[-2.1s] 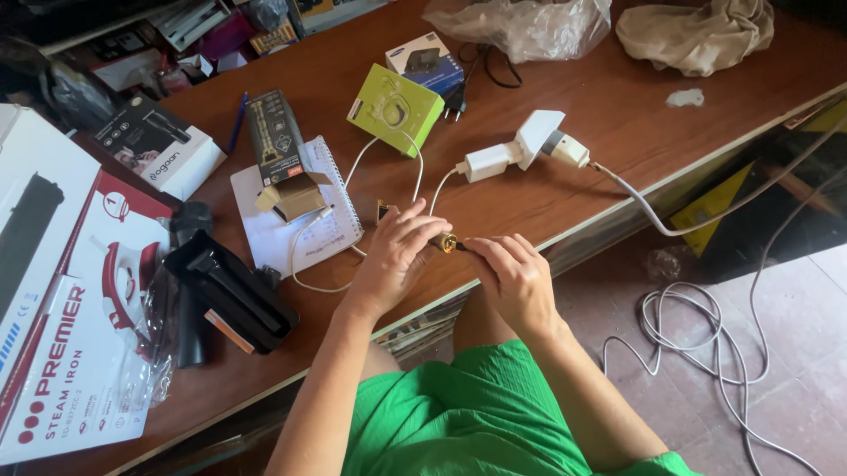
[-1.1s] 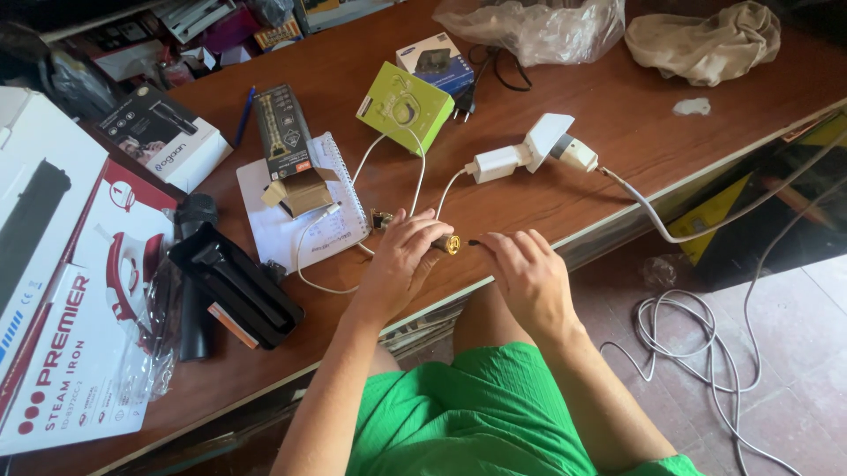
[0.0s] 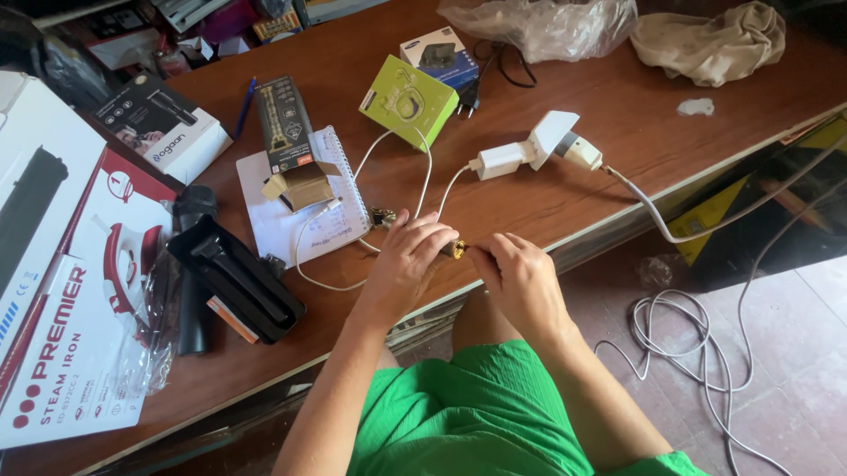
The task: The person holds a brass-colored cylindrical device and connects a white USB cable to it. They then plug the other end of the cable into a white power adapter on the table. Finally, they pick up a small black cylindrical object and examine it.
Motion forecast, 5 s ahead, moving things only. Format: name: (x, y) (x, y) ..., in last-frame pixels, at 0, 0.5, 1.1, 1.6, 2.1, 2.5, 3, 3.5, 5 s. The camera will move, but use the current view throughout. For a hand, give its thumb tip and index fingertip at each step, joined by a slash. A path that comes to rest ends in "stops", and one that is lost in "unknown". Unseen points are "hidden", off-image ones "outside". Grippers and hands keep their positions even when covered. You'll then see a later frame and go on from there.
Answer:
brass cordless hair trimmer: (420, 234) (419, 234) (417, 235) (415, 232) (417, 232) (416, 232) (417, 233) (411, 230) (373, 315)
short black USB cable: (468, 247) (469, 248) (470, 246) (471, 244) (466, 245) (468, 245) (471, 244) (474, 244) (431, 332)
left hand: (453, 259)/(460, 232) (451, 258)/(460, 231) (453, 258)/(461, 234) (446, 254)/(454, 228) (447, 255)/(456, 230) (450, 257)/(458, 231) (450, 257)/(457, 231) (438, 252)/(447, 224) (417, 306)/(388, 304)
right hand: (466, 250)/(477, 250) (471, 252)/(479, 252) (467, 250)/(476, 251) (473, 249)/(475, 244) (473, 251)/(470, 248) (470, 256)/(471, 254) (470, 253)/(468, 250) (481, 249)/(476, 234) (418, 339)/(417, 327)

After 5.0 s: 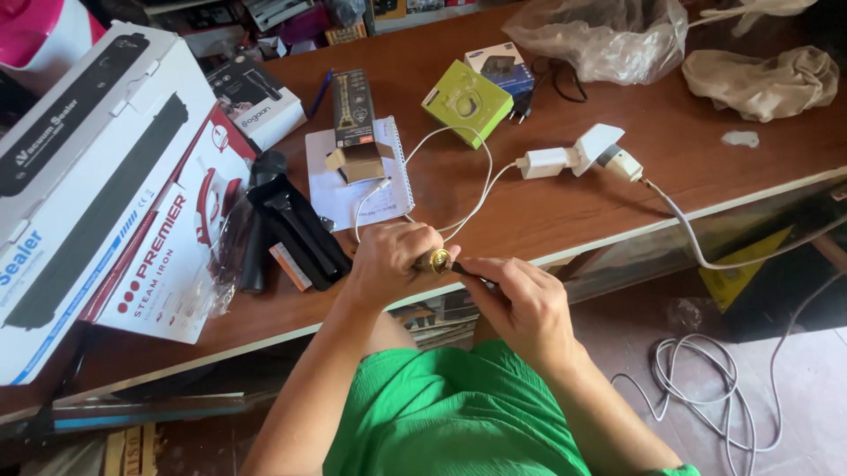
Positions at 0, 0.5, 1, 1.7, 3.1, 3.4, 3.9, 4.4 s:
short black USB cable: (474, 275) (477, 272) (485, 268) (497, 262) (477, 275) (477, 273) (497, 269) (475, 279)
left hand: (462, 258)/(436, 256) (466, 255)/(445, 248) (469, 256)/(448, 246) (457, 249)/(435, 249) (450, 242)/(438, 257) (454, 243)/(439, 256) (472, 278)/(447, 258) (462, 281)/(449, 264)
right hand: (461, 281)/(463, 268) (485, 285)/(480, 272) (494, 281)/(486, 264) (495, 268)/(497, 253) (485, 281)/(486, 283) (484, 282)/(484, 283) (491, 272)/(492, 262) (477, 281)/(479, 279)

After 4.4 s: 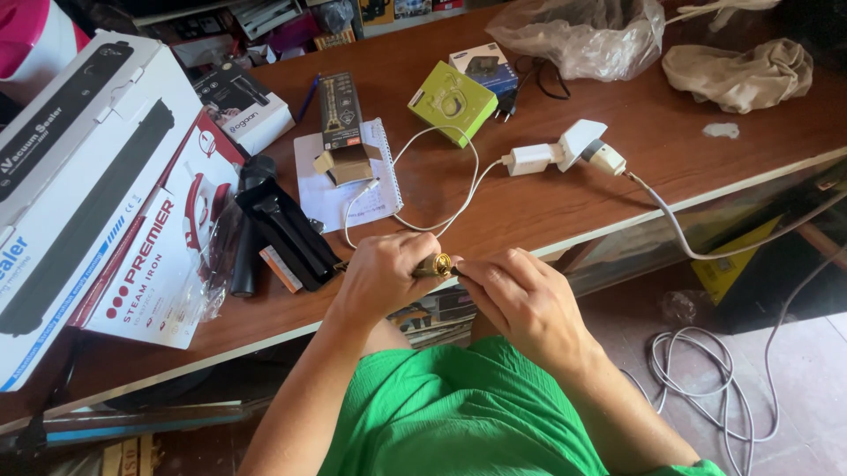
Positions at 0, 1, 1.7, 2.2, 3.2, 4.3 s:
brass cordless hair trimmer: (421, 267) (419, 269) (407, 265) (406, 220) (405, 194) (433, 140)
short black USB cable: (457, 271) hidden hidden (484, 264) (491, 212) hidden
left hand: (448, 276)/(435, 260) (448, 279)/(436, 259) (446, 281)/(432, 255) (468, 241)/(460, 236) (420, 223)/(413, 200) (500, 180)/(492, 168)
right hand: (458, 273)/(460, 270) (464, 275)/(463, 274) (461, 273)/(458, 265) (457, 268)/(452, 258) (531, 228)/(536, 211) (509, 188)/(509, 150)

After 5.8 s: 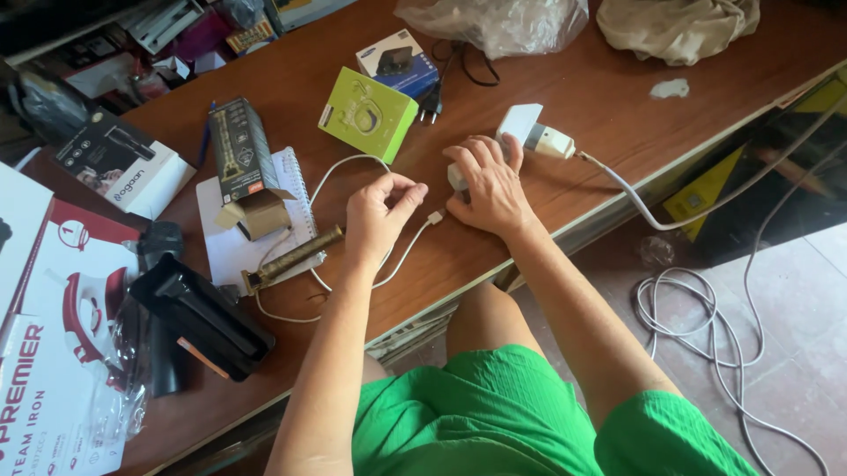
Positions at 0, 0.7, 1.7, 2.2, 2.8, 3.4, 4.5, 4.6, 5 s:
brass cordless hair trimmer: (294, 258) (294, 258) (294, 258) (294, 258) (294, 258) (277, 261) (331, 196) (335, 199) (330, 191)
short black USB cable: hidden hidden (360, 226) (363, 225) (366, 222) (388, 205) (408, 211) (411, 213) (427, 213)
left hand: (427, 188)/(421, 192) (414, 191)/(400, 179) (435, 189)/(433, 181) (436, 185)/(437, 179) (441, 181)/(446, 175) (328, 260)/(309, 223) (371, 195)/(381, 174) (378, 194)/(389, 177) (380, 195)/(355, 166)
right hand: (458, 204)/(448, 154) (454, 195)/(459, 141) (450, 193)/(463, 133) (451, 198)/(458, 144) (451, 196)/(461, 152) (444, 201)/(451, 133) (391, 219)/(400, 190) (390, 219)/(398, 189) (404, 213)/(411, 185)

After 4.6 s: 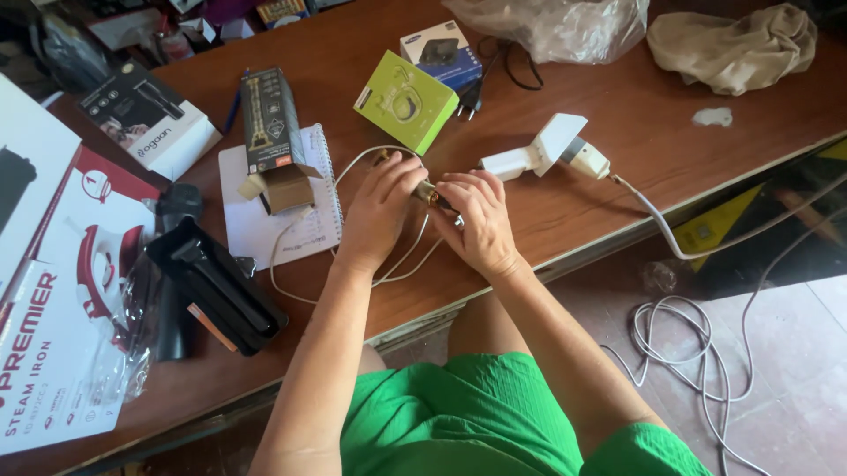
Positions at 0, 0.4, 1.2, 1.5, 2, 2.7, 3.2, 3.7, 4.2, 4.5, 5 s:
brass cordless hair trimmer: (418, 186) (424, 176) (400, 178) (398, 176) (389, 175) (384, 177) (371, 171) (375, 174) (371, 174) (381, 175) (383, 175)
short black USB cable: (449, 209) (467, 211) (443, 225) (439, 226) (418, 230) (403, 234) (398, 245) stops
left hand: (414, 185)/(428, 169) (417, 187)/(396, 153) (398, 179)/(403, 168) (400, 177)/(400, 168) (396, 176)/(394, 165) (398, 178)/(395, 169) (367, 169)/(385, 160) (361, 172)/(389, 163) (375, 181)/(377, 162) (393, 189)/(388, 158) (393, 189)/(390, 158)
right hand: (425, 212)/(439, 183) (440, 208)/(452, 181) (431, 218)/(424, 195) (425, 217)/(422, 201) (422, 215)/(416, 202) (419, 217)/(414, 207) (447, 203)/(433, 175) (446, 204)/(435, 182) stops

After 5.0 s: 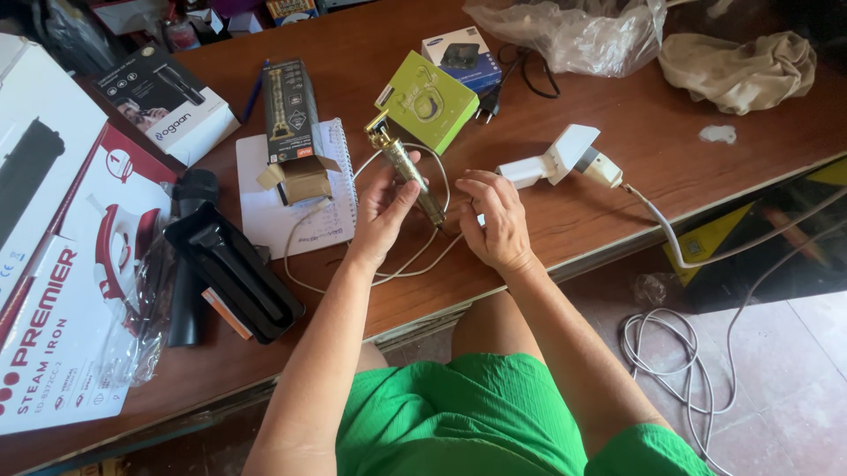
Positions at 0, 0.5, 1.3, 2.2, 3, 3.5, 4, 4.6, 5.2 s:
brass cordless hair trimmer: (408, 172) (408, 175) (409, 174) (407, 170) (385, 175) (396, 172) (402, 178) (405, 182) (408, 175)
left hand: (417, 186)/(415, 156) (418, 191)/(408, 162) (429, 192)/(396, 187) (427, 190)/(395, 186) (383, 178)/(386, 161) (399, 179)/(395, 154) (403, 182)/(400, 165) (408, 181)/(408, 176) (419, 190)/(417, 157)
right hand: (466, 203)/(460, 181) (464, 203)/(458, 182) (463, 205)/(458, 184) (462, 205)/(457, 183) (481, 196)/(469, 178) (479, 195)/(469, 174) (535, 185)/(535, 161) (477, 225)/(468, 203) (423, 224)/(437, 181)

